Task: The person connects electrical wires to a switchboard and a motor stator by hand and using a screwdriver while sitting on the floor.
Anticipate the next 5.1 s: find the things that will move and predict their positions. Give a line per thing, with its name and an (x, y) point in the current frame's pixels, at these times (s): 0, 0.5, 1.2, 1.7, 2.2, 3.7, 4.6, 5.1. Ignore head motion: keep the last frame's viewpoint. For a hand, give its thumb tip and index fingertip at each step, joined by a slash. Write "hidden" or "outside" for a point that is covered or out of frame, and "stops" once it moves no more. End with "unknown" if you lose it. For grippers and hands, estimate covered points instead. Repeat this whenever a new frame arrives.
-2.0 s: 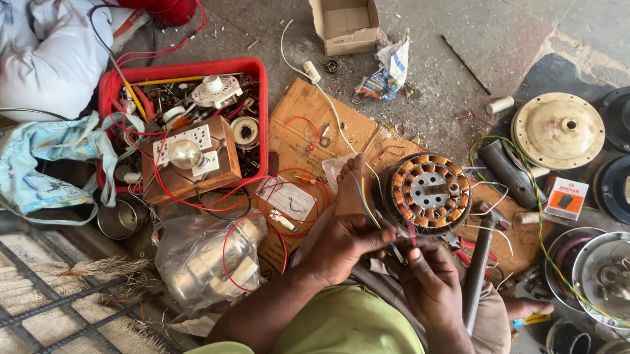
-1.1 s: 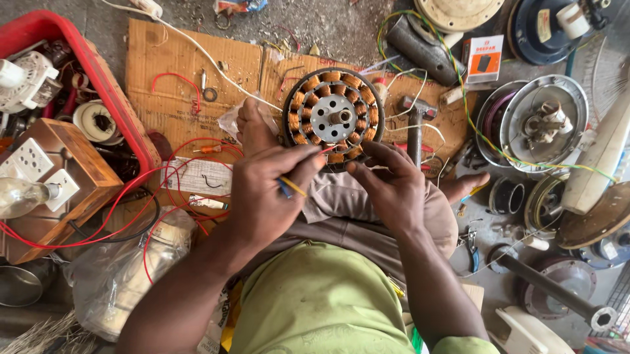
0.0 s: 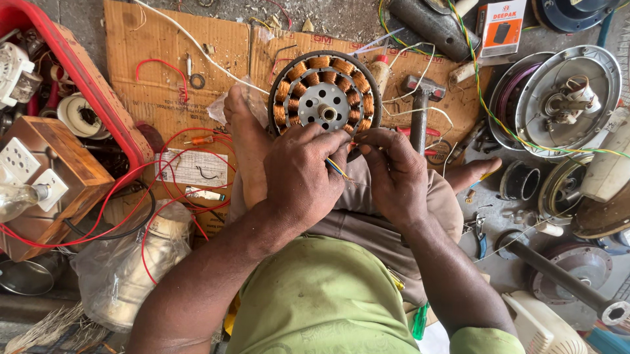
right hand: (366, 147)/(365, 137) (366, 141)/(365, 138) (358, 154)/(362, 141) (380, 140)/(374, 143) (360, 144)/(364, 142) (374, 141)/(365, 145) (363, 157)/(368, 135) (362, 159)/(368, 136)

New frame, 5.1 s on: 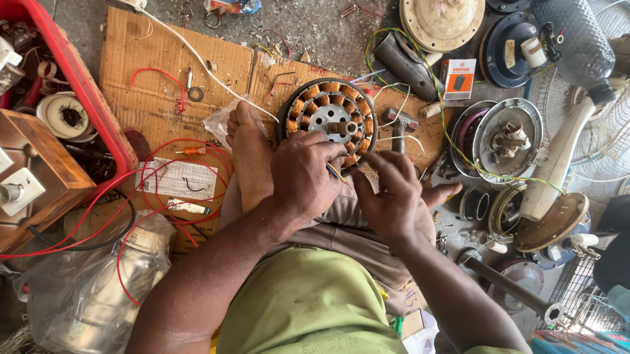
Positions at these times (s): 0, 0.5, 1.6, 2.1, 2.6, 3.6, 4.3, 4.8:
right hand: (359, 175)/(367, 155) (366, 168)/(362, 156) (371, 167)/(363, 165) (363, 162)/(354, 162) (360, 177)/(354, 166) (361, 161)/(355, 161) (354, 172)/(358, 165) (359, 165)/(351, 163)

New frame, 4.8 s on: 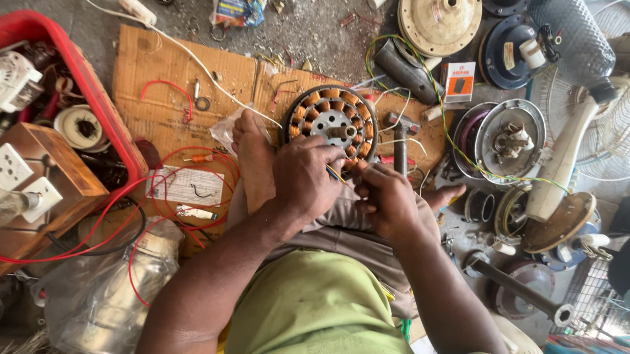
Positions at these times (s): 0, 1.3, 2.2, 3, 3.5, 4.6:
left hand: (339, 164)/(340, 156) (341, 163)/(345, 154) (341, 156)/(343, 147) (342, 160)/(344, 153) (326, 161)/(332, 149) (325, 169)/(317, 162)
right hand: (361, 168)/(354, 166) (363, 166)/(362, 155) (365, 166)/(358, 153) (360, 161)/(356, 153) (374, 167)/(372, 156) (351, 173)/(347, 160)

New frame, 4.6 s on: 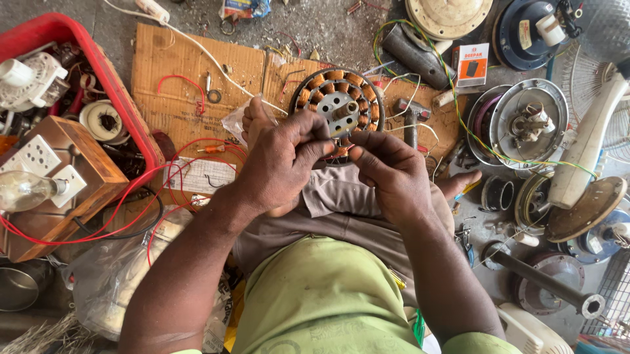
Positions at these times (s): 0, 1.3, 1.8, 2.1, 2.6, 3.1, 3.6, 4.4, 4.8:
bunch of short coloured wires (yellow, blue, red): (336, 144) (331, 160) stops
left hand: (330, 148)/(322, 140) (329, 165)/(333, 156) (328, 165)/(330, 158) (329, 166)/(331, 160) (328, 170)/(337, 159) (329, 161)/(340, 152) (324, 164)/(335, 158) stops
right hand: (358, 153)/(354, 141) (339, 177)/(342, 168) (338, 178)/(340, 171) (341, 173)/(343, 167) (350, 161)/(356, 162) (356, 159)/(352, 159) (335, 171)/(341, 159) (334, 173)/(343, 161) (344, 166)/(339, 170)

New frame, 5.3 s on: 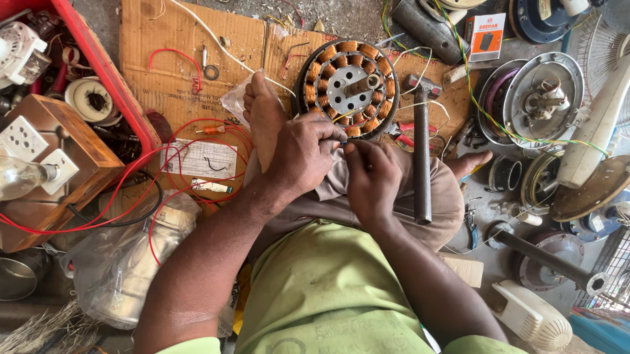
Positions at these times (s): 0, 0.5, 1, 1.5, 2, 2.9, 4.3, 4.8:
bunch of short coloured wires (yellow, blue, red): (343, 139) (344, 139) (343, 138) (343, 138) (343, 139) (343, 139) (329, 138) (331, 141)
left hand: (336, 142)/(343, 136) (337, 141)/(344, 135) (337, 141)/(344, 136) (336, 143)/(343, 138) (337, 141)/(343, 136) (335, 143)/(342, 137) (321, 143)/(331, 137) (323, 141)/(333, 136)
right hand: (350, 146)/(353, 144) (348, 154)/(356, 141) (349, 158)/(363, 150) (358, 148)/(351, 153) (353, 144)/(349, 149) (350, 160)/(353, 145) (337, 148)/(332, 150) (340, 152)/(333, 155)

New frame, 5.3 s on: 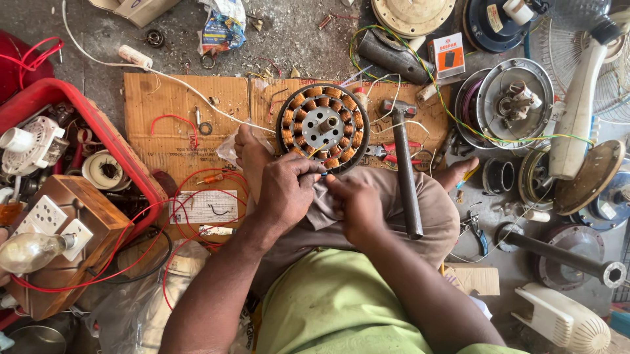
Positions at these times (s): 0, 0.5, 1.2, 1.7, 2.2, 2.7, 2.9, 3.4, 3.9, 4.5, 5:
bunch of short coloured wires (yellow, blue, red): (323, 171) (324, 171) (324, 170) (326, 171) (326, 170) (328, 171) (328, 169) (331, 169) (330, 169) (332, 170) (293, 161)
left hand: (315, 175)/(321, 168) (314, 174)/(322, 168) (314, 172)/(322, 167) (315, 173)/(322, 167) (318, 174)/(323, 168) (322, 171)/(327, 166) (322, 173)/(326, 167) (323, 170)/(327, 165) (324, 171)/(327, 165) (325, 171)/(328, 164) (297, 169)/(293, 154)
right hand: (333, 179)/(333, 178) (335, 177)/(338, 178) (334, 180)/(337, 179) (338, 176)/(335, 179) (349, 169)/(344, 183) (341, 176)/(341, 169) (340, 171)/(341, 168) (347, 176)/(340, 169) (341, 176)/(337, 169) (344, 177)/(343, 168) (343, 159)/(345, 143)

